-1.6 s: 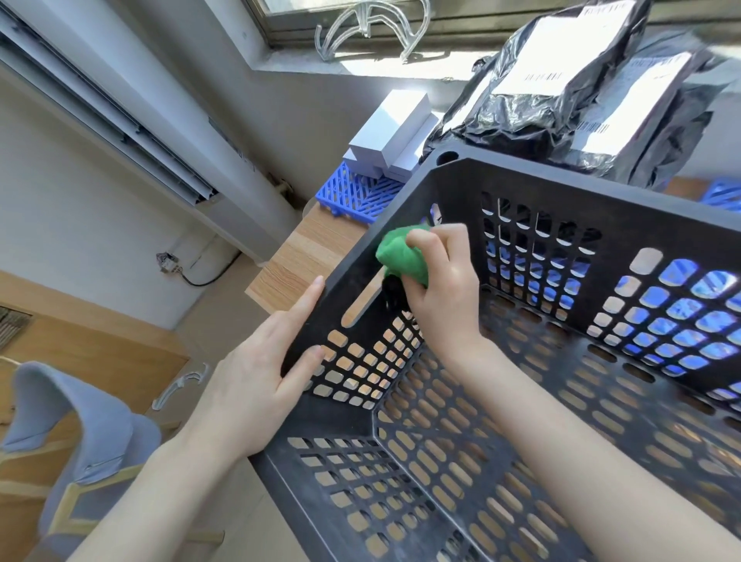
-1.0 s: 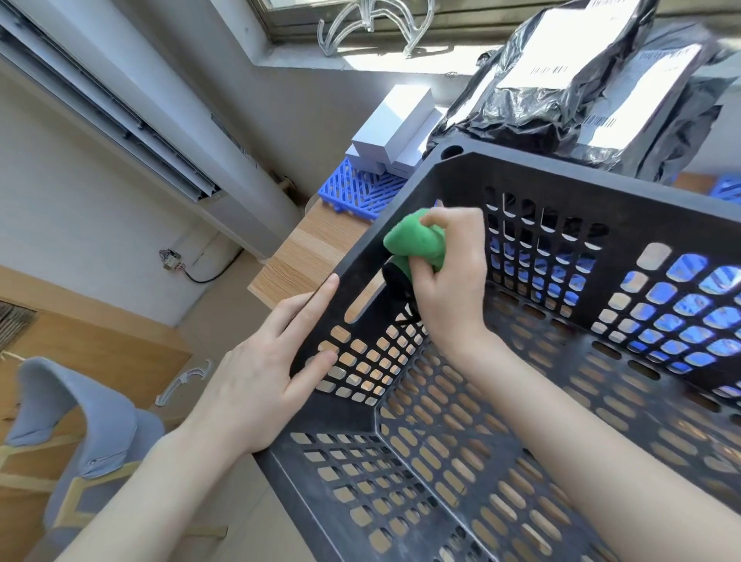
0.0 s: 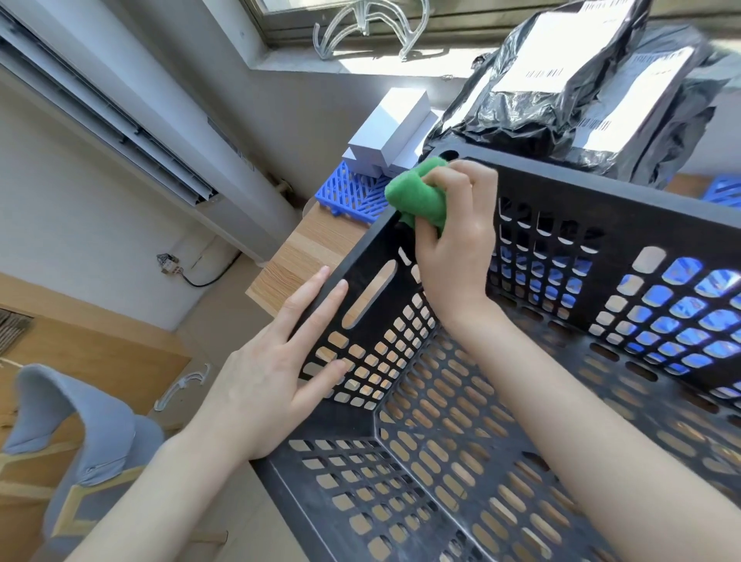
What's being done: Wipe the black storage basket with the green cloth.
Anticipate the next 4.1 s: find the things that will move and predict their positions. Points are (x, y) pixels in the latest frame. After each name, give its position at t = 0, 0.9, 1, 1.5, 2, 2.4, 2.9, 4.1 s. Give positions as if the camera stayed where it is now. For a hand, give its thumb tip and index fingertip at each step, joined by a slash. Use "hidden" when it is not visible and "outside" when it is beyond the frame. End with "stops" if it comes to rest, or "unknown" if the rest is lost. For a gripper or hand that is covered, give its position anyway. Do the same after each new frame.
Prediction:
green cleaning cloth: (417, 195) (437, 226) (451, 263) (438, 199) (453, 300) (418, 238) (390, 423) (462, 221)
left hand: (348, 367)/(347, 279) (353, 363)/(347, 279) (350, 362)/(345, 277) (346, 365)/(347, 278) (347, 366)/(349, 280) (348, 369)/(346, 278) (340, 371)/(316, 278) (373, 211)/(392, 129)
right hand: (430, 206)/(433, 176) (443, 240)/(446, 216) (458, 277)/(460, 254) (445, 207)/(452, 182) (460, 306)/(460, 288) (422, 243)/(424, 216) (384, 400)/(381, 385) (468, 222)/(485, 196)

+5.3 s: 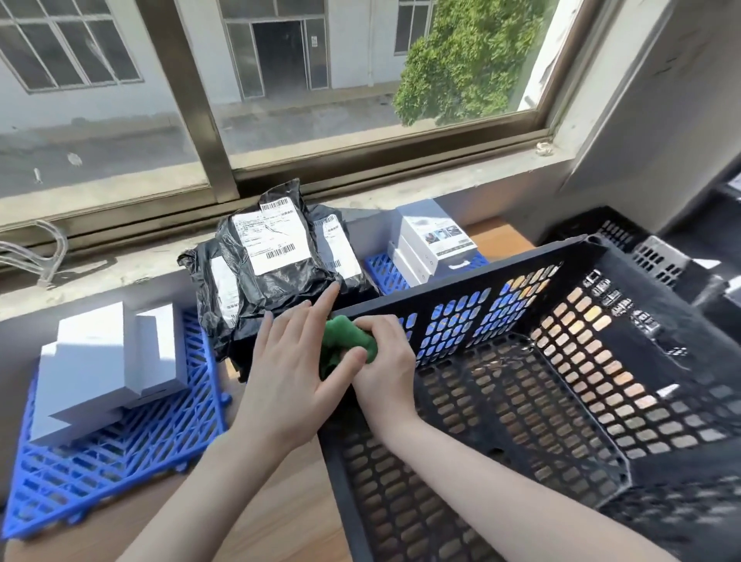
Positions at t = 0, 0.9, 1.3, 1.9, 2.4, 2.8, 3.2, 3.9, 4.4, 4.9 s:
green cleaning cloth: (346, 338) (392, 327) (387, 323) (366, 392) (378, 327) (376, 381) (378, 387) (373, 357) (385, 367) (400, 381)
left hand: (356, 347)/(336, 281) (383, 349)/(366, 284) (381, 352)/(366, 284) (356, 344)/(366, 293) (359, 340)/(367, 294) (364, 340)/(360, 297) (364, 349)/(340, 300) (347, 356)/(310, 315) stops
right hand: (346, 341)/(349, 335) (398, 333)/(404, 319) (394, 327)/(403, 310) (352, 402)/(346, 392) (373, 325)/(370, 327) (378, 395)/(371, 392) (388, 391)/(375, 392) (388, 365)/(354, 369) (401, 368)/(378, 367) (424, 387)/(409, 375)

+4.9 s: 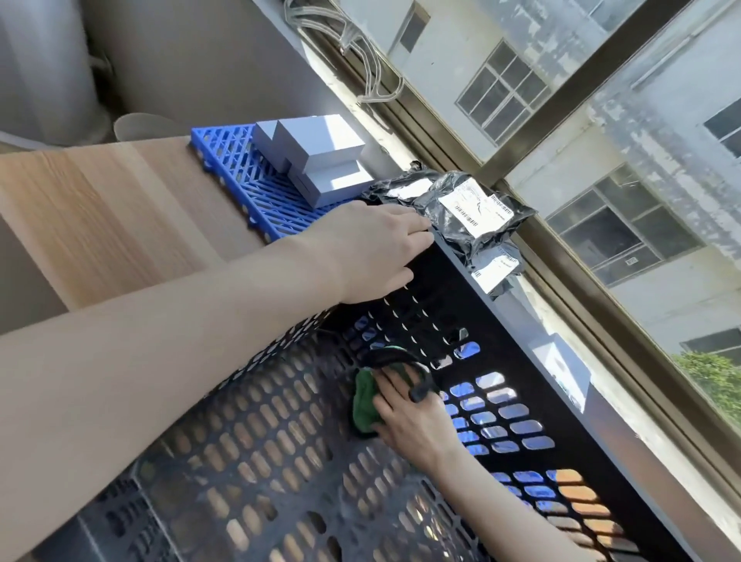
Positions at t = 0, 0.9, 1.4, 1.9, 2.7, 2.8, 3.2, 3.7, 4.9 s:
green cleaning cloth: (380, 392) (380, 384) (463, 330) (394, 401) (395, 407) (396, 404) (499, 383) (406, 419) (522, 419)
left hand: (422, 261)/(447, 218) (418, 257)/(439, 221) (420, 263)/(442, 220) (417, 261)/(438, 222) (418, 262)/(443, 221) (417, 264)/(444, 222) (414, 269)/(447, 223) (408, 266)/(437, 224) (407, 276)/(439, 229)
right hand: (383, 423)/(390, 401) (391, 398)/(366, 364) (485, 360)/(466, 324) (411, 431)/(406, 431) (414, 443)/(409, 447) (417, 436)/(404, 428) (524, 406)/(498, 368) (424, 443)/(408, 432) (543, 450)/(516, 400)

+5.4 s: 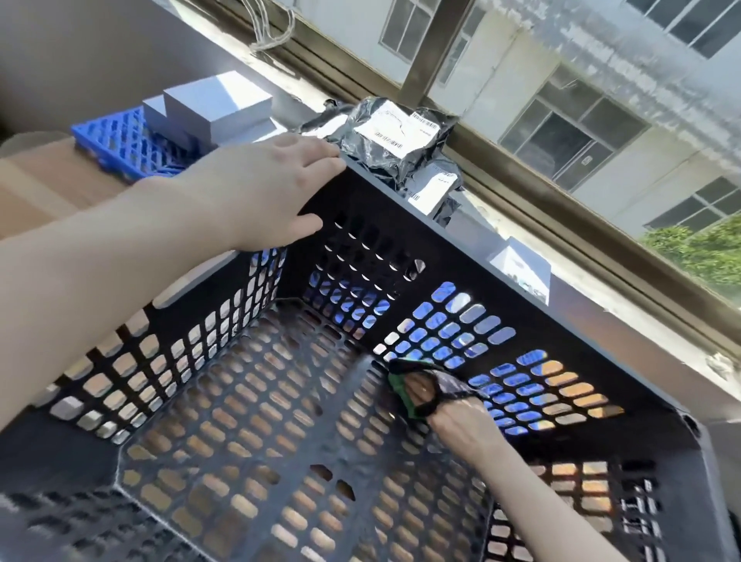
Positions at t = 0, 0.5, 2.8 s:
green cleaning cloth: (415, 387) (511, 347) (490, 400)
left hand: (323, 210)/(347, 149) (324, 212)/(345, 147) (350, 239)/(390, 194)
right hand: (422, 401)/(405, 382) (550, 353)/(511, 313) (498, 445)/(506, 377)

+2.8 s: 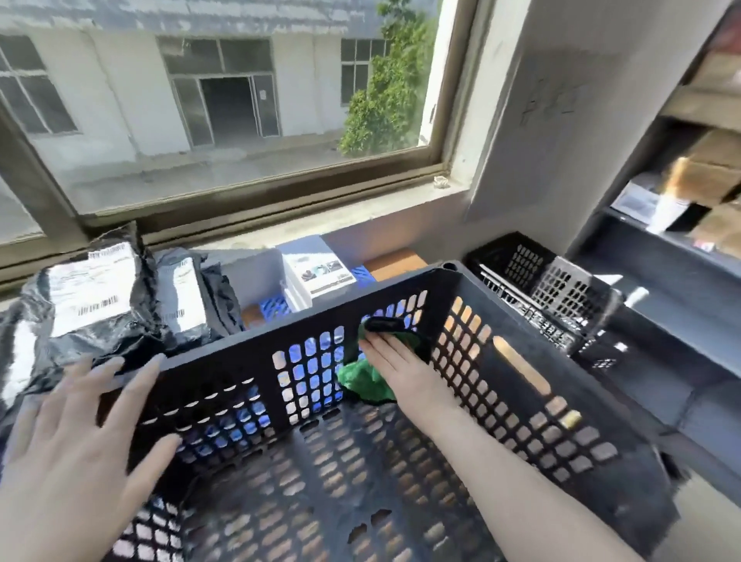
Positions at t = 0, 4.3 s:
green cleaning cloth: (375, 366) (395, 360)
left hand: (169, 438)/(155, 363) (394, 298)/(415, 262)
right hand: (404, 381)/(367, 343) (418, 337)/(418, 332)

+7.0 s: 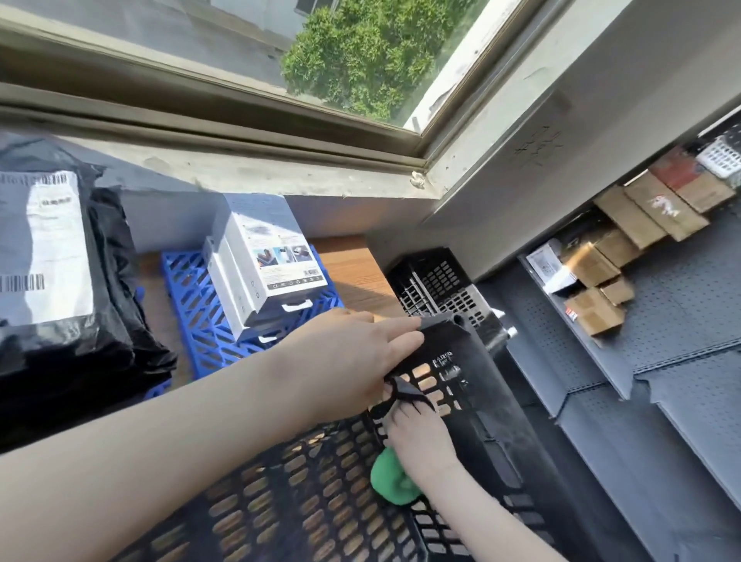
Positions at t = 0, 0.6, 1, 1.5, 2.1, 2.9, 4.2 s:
green cleaning cloth: (397, 460) (422, 475) (405, 475) (419, 451) (405, 447) (438, 420) (401, 394)
left hand: (395, 363)/(423, 327) (393, 363)/(431, 324) (389, 367)/(427, 326) (395, 370)/(428, 326) (397, 367)/(434, 323) (426, 409)/(448, 329) (426, 395)/(445, 324)
right hand: (400, 438)/(398, 402) (417, 452)/(407, 426) (407, 470)/(391, 422) (432, 448)/(426, 409) (426, 464)/(415, 405) (455, 406)/(474, 410) (390, 433)/(379, 408)

